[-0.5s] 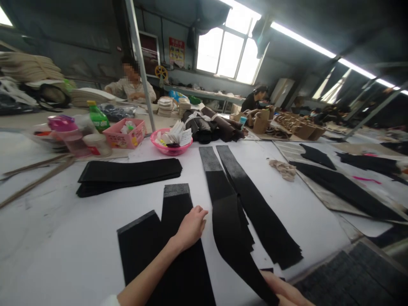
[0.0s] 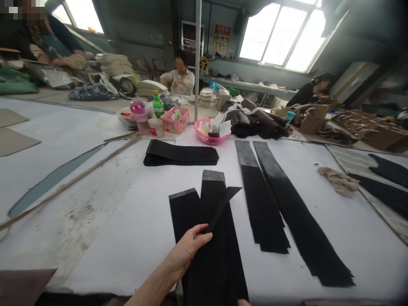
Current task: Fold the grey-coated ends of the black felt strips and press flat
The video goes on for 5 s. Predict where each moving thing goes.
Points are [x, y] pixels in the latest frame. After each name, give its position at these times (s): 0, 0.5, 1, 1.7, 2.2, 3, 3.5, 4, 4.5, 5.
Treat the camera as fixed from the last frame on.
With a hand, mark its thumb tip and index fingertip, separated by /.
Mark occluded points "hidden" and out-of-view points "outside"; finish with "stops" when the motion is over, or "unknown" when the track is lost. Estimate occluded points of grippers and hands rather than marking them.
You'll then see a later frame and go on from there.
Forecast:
black felt strip with grey-coated end: [214, 255] [215, 247] [235, 254] [264, 291] [248, 292] [194, 257] [184, 250] [185, 245] [185, 243] [185, 242]
black felt strip with grey-coated end: [186, 223] [186, 223] [186, 223] [188, 247] [181, 265] [183, 203] stops
left hand: [211, 234]/[210, 225] [204, 240]/[207, 224] outside/[217, 275] [193, 301]/[208, 290] outside [159, 256]/[169, 257] [176, 217]/[176, 226] [171, 210]/[165, 221] stops

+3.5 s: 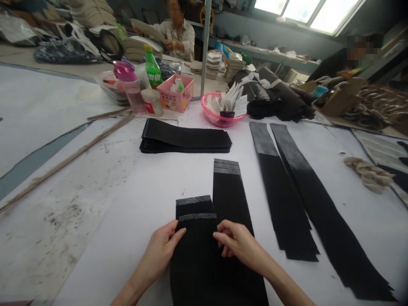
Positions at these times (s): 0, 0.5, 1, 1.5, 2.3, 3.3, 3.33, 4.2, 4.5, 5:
black felt strip with grey-coated end: [199, 268] [198, 256] [198, 251] [198, 249] [198, 242] [199, 242] [199, 242] [199, 253] stops
left hand: [188, 228]/[187, 236] [180, 215]/[172, 230] [180, 211]/[174, 227] stops
right hand: [213, 234]/[215, 238] [209, 204]/[214, 213] [208, 201]/[213, 210] [208, 200]/[213, 210] [209, 200]/[213, 208] stops

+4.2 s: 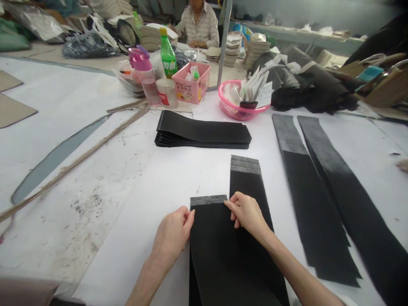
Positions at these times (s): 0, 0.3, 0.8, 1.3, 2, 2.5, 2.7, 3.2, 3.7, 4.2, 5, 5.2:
black felt strip with grey-coated end: [215, 260] [215, 260] [216, 259] [216, 264] [217, 270] [219, 273] [218, 275] [218, 275] [217, 277] [217, 276] stops
left hand: [194, 211]/[189, 227] [194, 210]/[189, 227] [195, 212]/[189, 227] [194, 214]/[194, 205] [200, 217]/[211, 205] [197, 217]/[209, 205] [197, 216]/[210, 205] [194, 217]/[203, 206] [198, 208]/[200, 210] [197, 205]/[202, 201] stops
right hand: [226, 201]/[230, 208] [226, 201]/[230, 209] [227, 202]/[231, 208] [227, 203]/[232, 207] [226, 210]/[221, 203] [228, 212]/[222, 202] [220, 213]/[212, 204] [227, 206]/[225, 205] [209, 203]/[211, 197] [210, 203]/[210, 200] [211, 204]/[205, 201] [211, 204]/[206, 202]

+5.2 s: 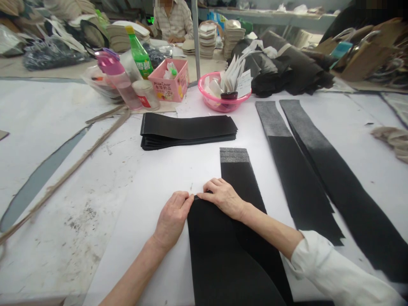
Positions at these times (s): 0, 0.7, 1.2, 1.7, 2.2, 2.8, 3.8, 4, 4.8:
black felt strip with grey-coated end: [196, 198] [195, 198] [194, 198] [193, 199] [198, 197] [204, 197] [209, 196] [210, 196] [215, 195]
left hand: [191, 203]/[196, 196] [189, 206]/[195, 197] [186, 207]/[191, 198] [183, 209]/[190, 200] [191, 206]/[196, 197] [193, 207]/[201, 195] [198, 207]/[208, 194] [200, 206]/[208, 194] [205, 205]/[213, 193]
right hand: [204, 197]/[199, 196] [204, 198]/[198, 196] [205, 198]/[197, 196] [204, 198]/[198, 196] [204, 199]/[199, 196] [211, 197]/[208, 196] [214, 196]/[213, 195] stops

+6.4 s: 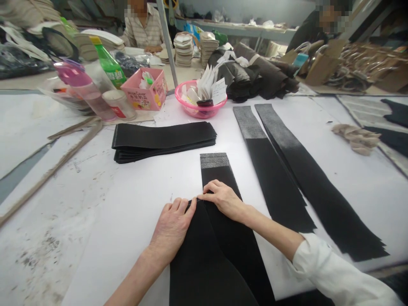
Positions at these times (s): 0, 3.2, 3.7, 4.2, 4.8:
black felt strip with grey-coated end: [198, 262] [175, 228] [186, 275] outside outside
black felt strip with grey-coated end: [198, 200] [171, 213] [163, 217] [165, 228] [157, 257]
left hand: [185, 213]/[195, 200] [162, 220]/[160, 210] [146, 231]/[150, 222] [153, 233]/[158, 235] [144, 265]/[150, 267]

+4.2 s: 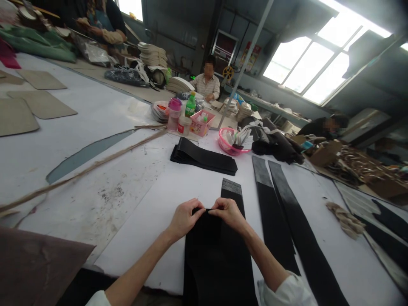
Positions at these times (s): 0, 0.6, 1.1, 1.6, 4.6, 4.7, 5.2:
black felt strip with grey-coated end: [207, 262] [210, 268] [211, 268] [214, 272] [212, 156] stops
black felt strip with grey-coated end: [207, 211] [212, 217] [208, 216] [214, 220] [210, 158] stops
left hand: [204, 209]/[204, 213] [211, 216]/[210, 221] [200, 214]/[195, 220] [214, 219]/[210, 225] unknown
right hand: [210, 211]/[214, 212] [217, 219]/[220, 221] [223, 219]/[226, 221] [221, 223]/[228, 224] [243, 166]/[244, 164] [243, 172]/[244, 169] [228, 296]/[231, 251]

